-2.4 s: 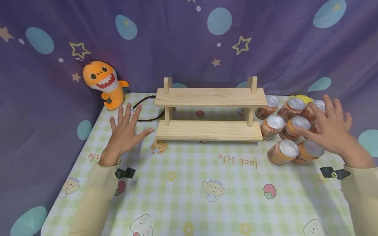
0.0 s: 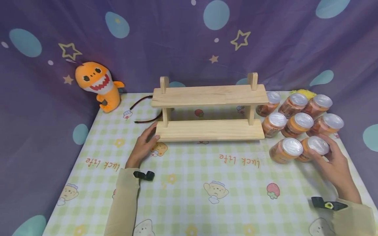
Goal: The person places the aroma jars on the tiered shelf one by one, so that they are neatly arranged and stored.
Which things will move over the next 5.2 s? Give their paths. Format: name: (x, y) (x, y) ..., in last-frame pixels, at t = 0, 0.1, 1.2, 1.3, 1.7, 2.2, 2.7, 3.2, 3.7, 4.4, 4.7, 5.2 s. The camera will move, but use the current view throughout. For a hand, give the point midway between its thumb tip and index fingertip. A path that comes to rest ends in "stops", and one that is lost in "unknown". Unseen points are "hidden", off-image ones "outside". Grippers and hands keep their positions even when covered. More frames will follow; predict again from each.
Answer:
orange aroma jar with silver lid: (312, 149) (313, 148) (313, 150) (315, 149) (320, 148) (329, 143) (336, 129) (328, 114) (312, 100) (288, 88) (278, 86) (264, 82)
right hand: (310, 142) (310, 142) (310, 146) (311, 145) (320, 142) (330, 135) (339, 121) (329, 104) (314, 92) (287, 79) (276, 76) (261, 72)

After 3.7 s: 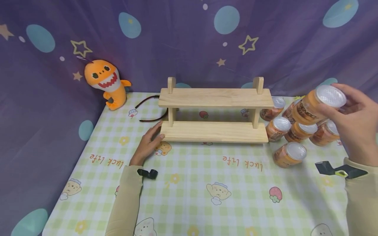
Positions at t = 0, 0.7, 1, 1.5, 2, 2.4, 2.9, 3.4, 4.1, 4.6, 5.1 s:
orange aroma jar with silver lid: (318, 105) (295, 92) (285, 90) (272, 85) (256, 82) (245, 81) (234, 80) (224, 80) (208, 81) (200, 83) (193, 84)
right hand: (320, 96) (294, 84) (283, 80) (269, 75) (253, 72) (241, 71) (229, 70) (217, 70) (201, 72) (193, 73) (185, 74)

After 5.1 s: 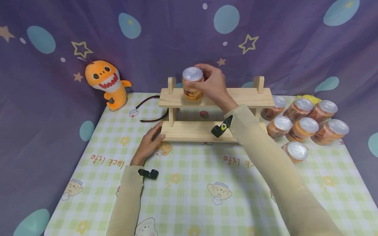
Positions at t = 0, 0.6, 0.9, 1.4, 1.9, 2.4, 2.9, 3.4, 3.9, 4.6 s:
orange aroma jar with silver lid: (193, 84) (186, 84) (184, 84) (181, 86) stops
right hand: (185, 74) (178, 74) (176, 74) (172, 76) (171, 78) (177, 77) (190, 74) (209, 71) (230, 72) (268, 84)

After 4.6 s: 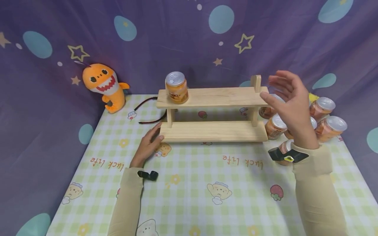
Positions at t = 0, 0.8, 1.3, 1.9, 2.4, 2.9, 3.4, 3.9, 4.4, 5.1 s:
orange aroma jar with silver lid: (286, 152) (286, 152) (286, 152) (286, 152) (289, 152) (289, 152) (289, 153) (292, 149) (293, 144) (284, 127)
right hand: (264, 83) (291, 105) (299, 122) (295, 138) (288, 145) (287, 148) (287, 148) (290, 144) (291, 139) (283, 121)

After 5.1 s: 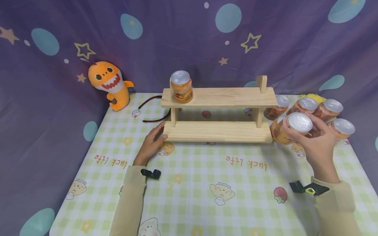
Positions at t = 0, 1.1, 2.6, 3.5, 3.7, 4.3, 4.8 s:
orange aroma jar with silver lid: (291, 128) (271, 105) (238, 85) (217, 82) (213, 82) (207, 86) (205, 86)
right hand: (289, 122) (266, 97) (231, 76) (209, 73) (204, 73) (199, 76) (197, 78)

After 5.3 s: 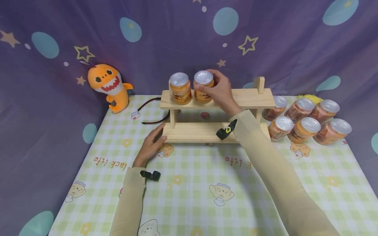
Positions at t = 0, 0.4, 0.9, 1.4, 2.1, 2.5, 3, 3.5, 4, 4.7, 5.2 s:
right hand: (196, 79) (202, 79) (212, 81) (230, 86) (257, 95) (274, 101) (293, 106) (315, 110) (331, 112) (350, 115) (340, 122)

